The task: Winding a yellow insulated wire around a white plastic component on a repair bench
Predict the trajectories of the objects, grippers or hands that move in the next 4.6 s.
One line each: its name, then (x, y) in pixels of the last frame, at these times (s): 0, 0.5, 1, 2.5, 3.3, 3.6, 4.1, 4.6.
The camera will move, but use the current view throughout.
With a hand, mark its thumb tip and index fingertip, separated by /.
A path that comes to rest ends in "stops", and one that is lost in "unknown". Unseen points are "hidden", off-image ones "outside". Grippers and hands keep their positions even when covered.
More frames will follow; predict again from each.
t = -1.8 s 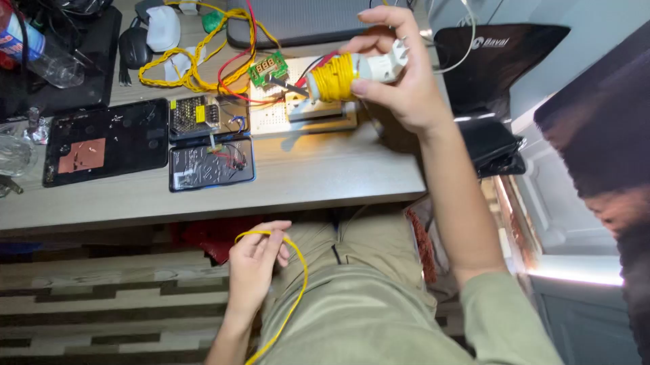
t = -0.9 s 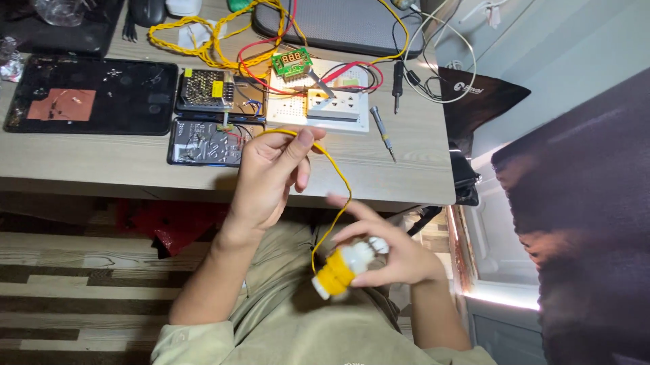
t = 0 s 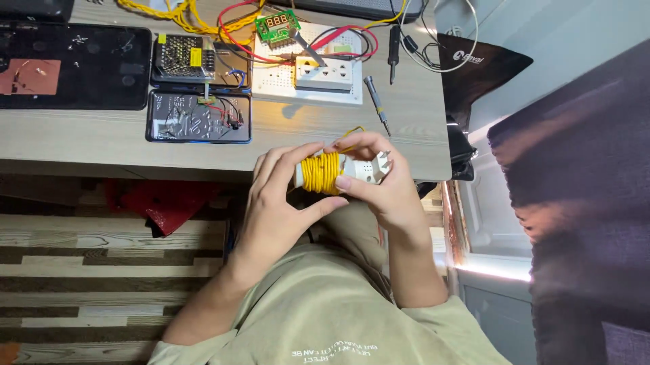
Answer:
white plastic plug holder wound with yellow wire: (333, 172) (332, 173) (327, 174) (314, 184) (310, 169) (318, 168) (319, 163) (294, 157)
left hand: (343, 200)/(320, 142) (342, 194)/(321, 149) (340, 197)/(318, 156) (322, 203)/(310, 164) (318, 183)/(298, 133) (315, 171)/(300, 126) (316, 165)/(305, 124) (280, 158)/(296, 127)
right hand: (337, 179)/(345, 139) (330, 185)/(342, 142) (351, 183)/(341, 140) (337, 178)/(348, 136) (332, 164)/(347, 129) (336, 169)/(348, 130) (331, 168)/(344, 130) (343, 151)/(341, 154)

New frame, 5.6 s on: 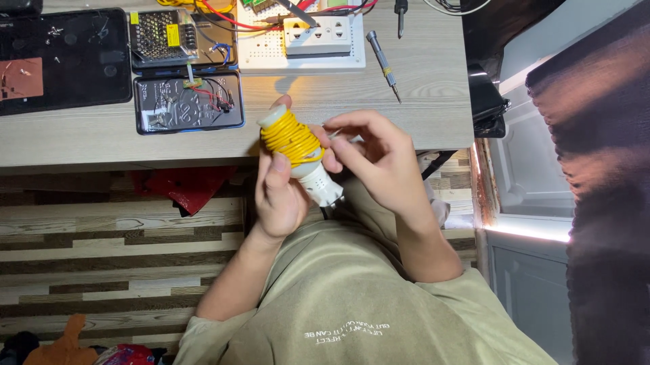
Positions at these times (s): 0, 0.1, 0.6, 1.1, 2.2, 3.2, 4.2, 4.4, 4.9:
white plastic plug holder wound with yellow wire: (297, 147) (292, 144) (286, 142) (289, 137) (301, 130) (309, 156) (361, 91) (368, 90) (373, 70)
left hand: (278, 155)/(287, 101) (278, 155)/(275, 99) (286, 158)/(257, 111) (300, 145)/(258, 108) (303, 143)/(274, 103) (300, 176)/(294, 168) (73, 349)/(89, 308) unknown
right hand: (339, 141)/(330, 123) (345, 151)/(333, 120) (302, 173)/(311, 132) (304, 164)/(312, 123) (321, 149)/(313, 121) (333, 170)/(319, 140) (379, 115)/(385, 84) (386, 112)/(397, 82) (399, 98)/(414, 67)

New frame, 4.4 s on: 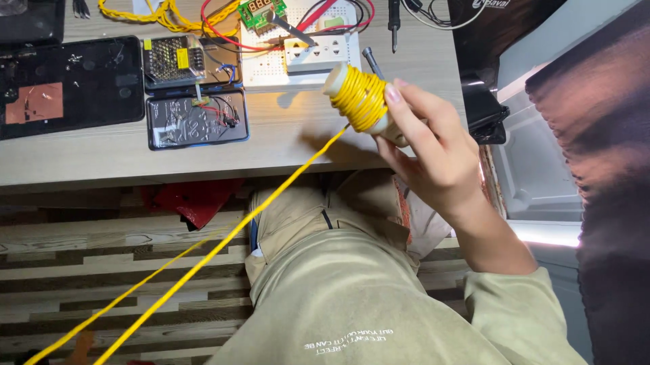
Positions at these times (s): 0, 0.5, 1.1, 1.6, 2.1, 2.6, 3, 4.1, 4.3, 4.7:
white plastic plug holder wound with yellow wire: (366, 102) (370, 83) (333, 124) (318, 146) (318, 160) (315, 194) (312, 201) (315, 214) (318, 220) (352, 121)
right hand: (384, 123)/(393, 95) (394, 109)/(406, 81) (361, 147)/(358, 120) (349, 165)/(335, 135) (355, 168)/(328, 151) (349, 194)/(323, 180) (339, 213)/(330, 175) (346, 221)/(340, 191) (352, 225)/(344, 196) (362, 148)/(378, 113)

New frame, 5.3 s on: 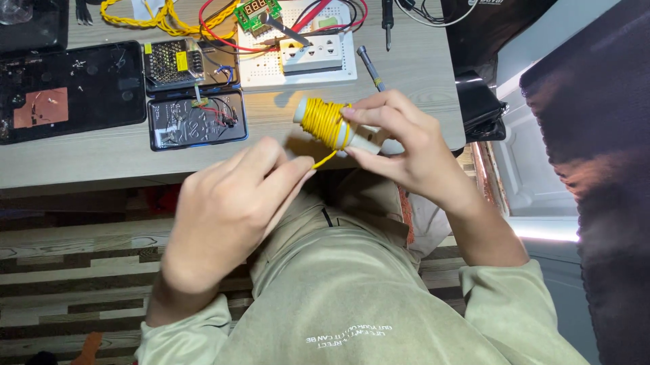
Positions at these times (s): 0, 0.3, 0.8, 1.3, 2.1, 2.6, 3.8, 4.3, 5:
white plastic plug holder wound with yellow wire: (334, 125) (321, 149) (313, 186) (327, 162) (337, 135) (328, 155) (346, 129) (338, 185) (331, 179)
left hand: (309, 176)/(303, 170) (303, 168)/(303, 173) (318, 158)/(321, 157) (327, 137)/(329, 122) (330, 176)/(287, 131) (338, 183)/(309, 127) (332, 188)/(285, 132) (322, 171)/(313, 188) (325, 135)/(327, 138)
right hand: (348, 149)/(349, 112) (342, 172)/(330, 137) (341, 203)/(339, 173) (351, 184)/(342, 139) (353, 161)/(352, 113) (352, 177)/(342, 134) (361, 151)/(360, 107) (355, 193)/(330, 166) (350, 192)/(334, 154)

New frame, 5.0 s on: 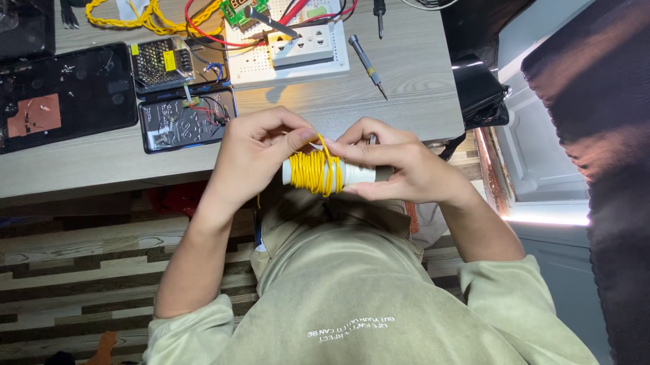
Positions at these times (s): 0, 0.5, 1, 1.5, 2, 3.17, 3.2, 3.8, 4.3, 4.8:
white plastic plug holder wound with yellow wire: (324, 173) (319, 192) (333, 14) (328, 43) (319, 85) (336, 56) (338, 52) outside outside (317, 34)
left hand: (316, 129)/(318, 131) (323, 150)/(323, 146) (325, 99)/(317, 105) (313, 113)/(299, 113) (309, 50)/(301, 47) (328, 51)/(331, 27) (327, 51)/(331, 27) (339, 19)/(339, 34) (321, 13)/(310, 12) (312, 0)/outside
right hand: (344, 186)/(325, 149) (342, 202)/(324, 165) (347, 37)/outside (345, 51)/(331, 11) (339, 97)/(316, 60) (364, 72)/(345, 12) (364, 68)/(347, 5) outside (339, 17)/outside (335, 43)/(320, 0)

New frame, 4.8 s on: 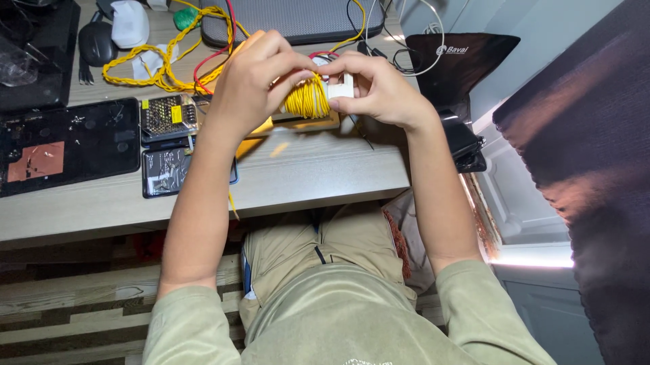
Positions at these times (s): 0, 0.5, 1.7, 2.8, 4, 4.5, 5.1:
white plastic plug holder wound with yellow wire: (315, 96) (321, 108) (322, 89) (318, 135) (325, 54) (336, 65) (340, 57)
left hand: (312, 71)/(315, 65) (311, 72)/(316, 73) (320, 73)/(317, 67) (318, 105)/(315, 110) (301, 51)/(290, 64) (318, 66)/(300, 76) (324, 77)/(322, 73)
right hand: (330, 104)/(318, 71) (345, 113)/(358, 71) (333, 93)/(336, 75) (341, 136)/(340, 102) (341, 80)/(337, 22) (335, 91)/(325, 43) (363, 44)/(338, 40)

